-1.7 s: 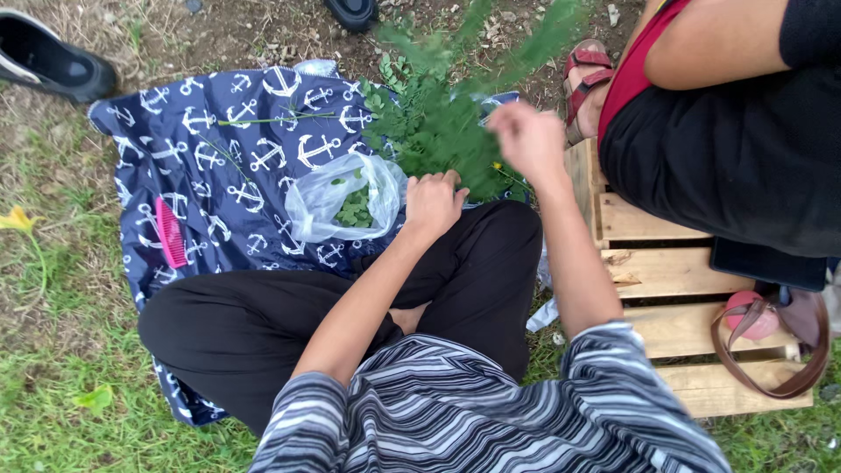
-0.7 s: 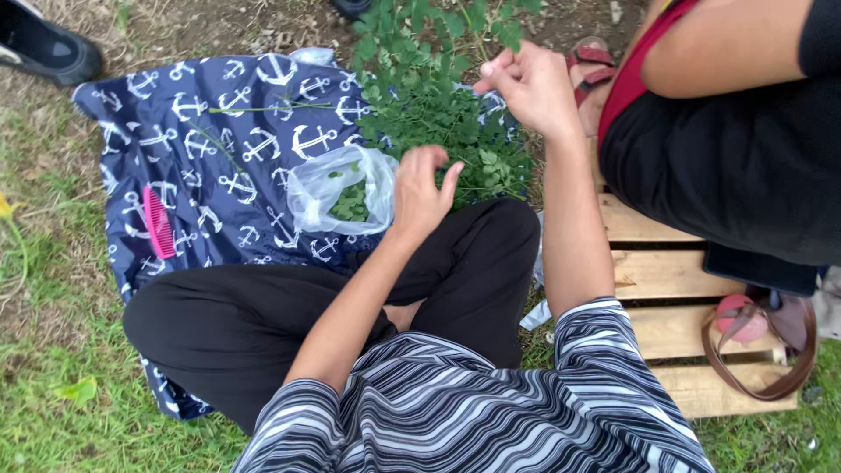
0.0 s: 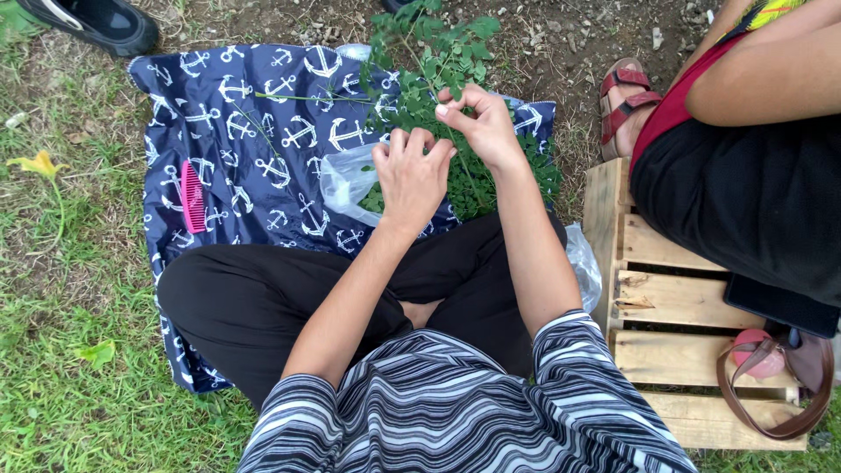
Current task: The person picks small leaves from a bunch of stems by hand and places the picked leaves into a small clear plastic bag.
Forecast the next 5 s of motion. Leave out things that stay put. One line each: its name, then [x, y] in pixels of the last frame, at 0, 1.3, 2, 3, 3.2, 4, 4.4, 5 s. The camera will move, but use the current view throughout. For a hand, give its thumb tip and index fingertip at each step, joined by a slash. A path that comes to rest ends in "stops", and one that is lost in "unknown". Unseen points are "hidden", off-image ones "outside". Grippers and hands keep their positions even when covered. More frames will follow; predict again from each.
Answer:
large leafy branch: [438, 81] [456, 141] stops
small leafy sprig: hidden [373, 189] [366, 183] [366, 184] [370, 183] [362, 179] [368, 179] [357, 174]
left hand: [452, 151]/[447, 148] [362, 171]/[361, 171] [348, 165]/[347, 166] [355, 165]/[352, 163] [363, 169]/[361, 167] [346, 167]/[347, 163] [357, 164]/[357, 161] [332, 154]/[335, 155]
right hand: [439, 112]/[447, 115] [388, 195]/[386, 191] [390, 181]/[392, 178] [379, 179]/[376, 173] [373, 177]/[376, 175] [389, 183]/[390, 180] [378, 177]/[382, 177] [385, 189]/[386, 186]

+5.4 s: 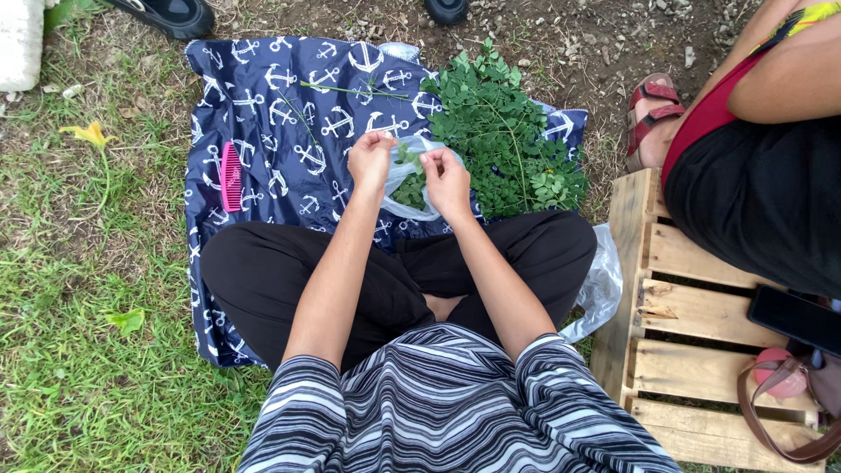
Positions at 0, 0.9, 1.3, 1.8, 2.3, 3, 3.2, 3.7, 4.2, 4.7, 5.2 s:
small leafy sprig: [406, 154] [402, 156] [376, 139] [406, 153] [399, 153] [401, 152] [406, 157] [399, 135] hidden hidden hidden
left hand: [387, 139]/[389, 139] [385, 139]/[387, 140] [357, 130]/[359, 129] [390, 141]/[391, 142] [384, 140]/[385, 140] [395, 145]/[394, 142] [404, 151]/[405, 146] [391, 128]/[390, 127] [394, 103]/[373, 83] [511, 128]/[504, 102] [508, 122]/[505, 124]
right hand: [424, 157]/[427, 160] [416, 163]/[416, 160] [409, 189]/[417, 171] [414, 158]/[413, 154] [401, 182]/[411, 158] [404, 176]/[409, 163] [407, 162]/[408, 156] [419, 180]/[419, 178] [524, 129]/[521, 107] [521, 125]/[524, 110] [507, 127]/[513, 123]

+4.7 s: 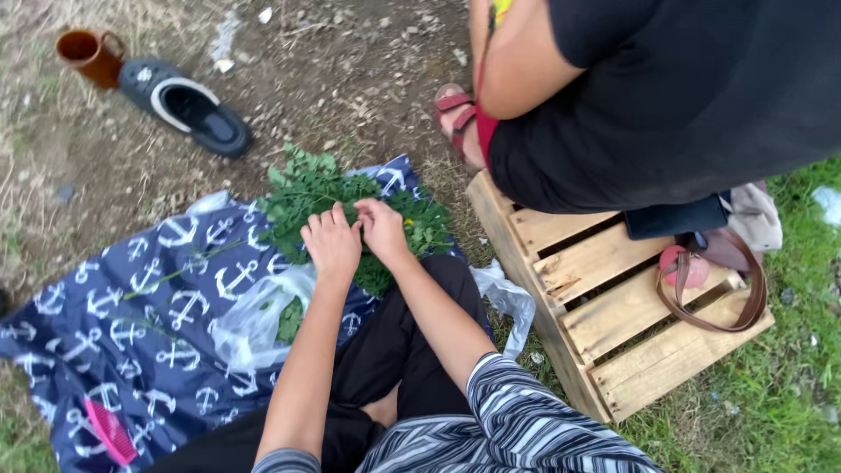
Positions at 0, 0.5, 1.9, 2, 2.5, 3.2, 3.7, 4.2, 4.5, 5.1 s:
small leafy sprig: hidden [360, 217] [304, 296] [301, 302] [287, 315] [288, 327] [281, 314] [271, 302] [269, 284] [258, 318]
left hand: [357, 224]/[337, 207] [352, 219]/[351, 222] [285, 276]/[285, 273] [281, 283]/[282, 280] [284, 305]/[275, 297] [269, 306]/[261, 304] [256, 302]/[250, 299] [255, 296]/[250, 289] [248, 282]/[234, 276] [248, 301]/[240, 297]
right hand: [365, 214]/[359, 202] [359, 216]/[362, 210] [294, 287]/[298, 275] [296, 294]/[297, 281] [286, 310]/[289, 296] [284, 315]/[287, 306] [370, 431]/[359, 414] [320, 340]/[330, 329] [254, 288]/[258, 269] [255, 298]/[258, 289]

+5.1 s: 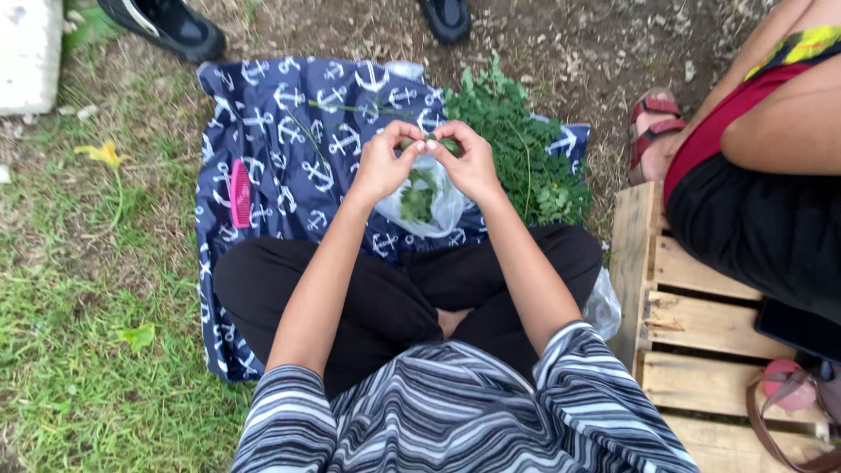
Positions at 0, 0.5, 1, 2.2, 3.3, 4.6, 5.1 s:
small leafy sprig: [420, 164] [382, 198] [384, 197] [388, 187] [407, 178] [399, 191] [393, 189]
left hand: [423, 145]/[417, 138] [389, 167]/[388, 166] [394, 164]/[394, 164] [390, 148]/[393, 151] [414, 165]/[408, 160] [398, 173]/[393, 172] [391, 171]/[386, 172]
right hand: [430, 146]/[436, 140] [430, 187]/[424, 175] [428, 164]/[429, 162] [425, 192]/[424, 188] [419, 167]/[423, 165] [408, 182]/[408, 177] [408, 189]/[410, 179]

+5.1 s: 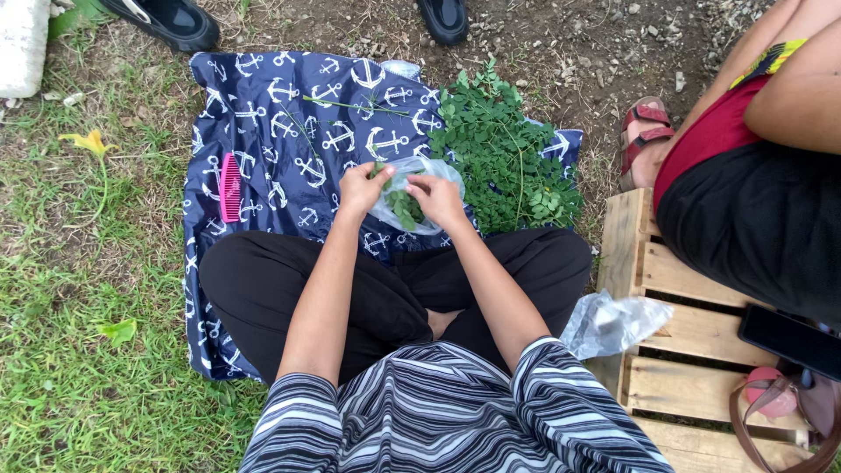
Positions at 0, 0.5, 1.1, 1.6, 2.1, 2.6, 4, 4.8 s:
small leafy sprig: [393, 188] [391, 179] [389, 167] [397, 173] [394, 169] [395, 168] [374, 163] [383, 162]
right hand: [408, 189]/[410, 179] [415, 178]/[413, 174] [428, 174]/[427, 171] [415, 170]/[417, 170] [425, 174]/[422, 169] [420, 171]/[422, 171] [421, 186]/[422, 182] [410, 181]/[410, 179]

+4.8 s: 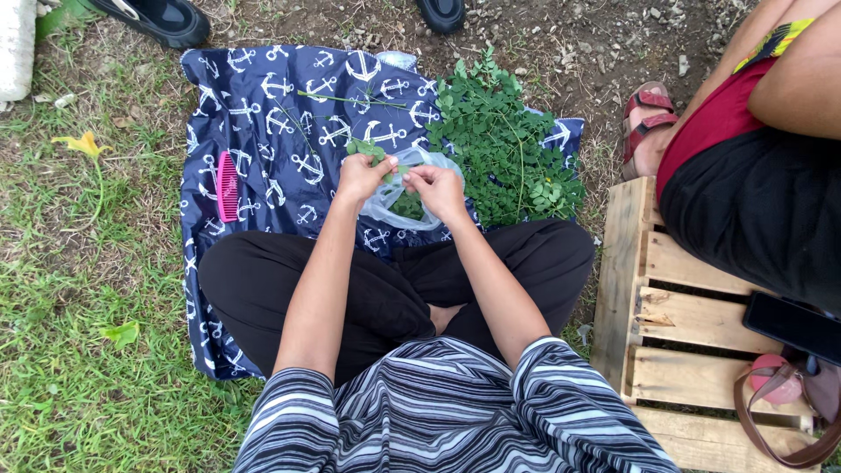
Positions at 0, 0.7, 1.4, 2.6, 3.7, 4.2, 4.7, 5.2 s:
small leafy sprig: [378, 158] [379, 160] [390, 162] [388, 162] [392, 166] [401, 176] [387, 174] [390, 171]
left hand: [395, 161]/[394, 163] [394, 162]/[391, 162] [384, 147]/[378, 137] [381, 145]/[376, 142] [387, 153]/[383, 151] [397, 165]/[393, 161] [388, 160]/[386, 160] [390, 156]/[390, 156]
right hand: [406, 176]/[406, 174] [401, 177]/[404, 172] [419, 163]/[417, 159] [415, 177]/[419, 174] [406, 171]/[407, 166] [416, 179]/[410, 166] [414, 181]/[415, 177] [412, 177]/[415, 175]

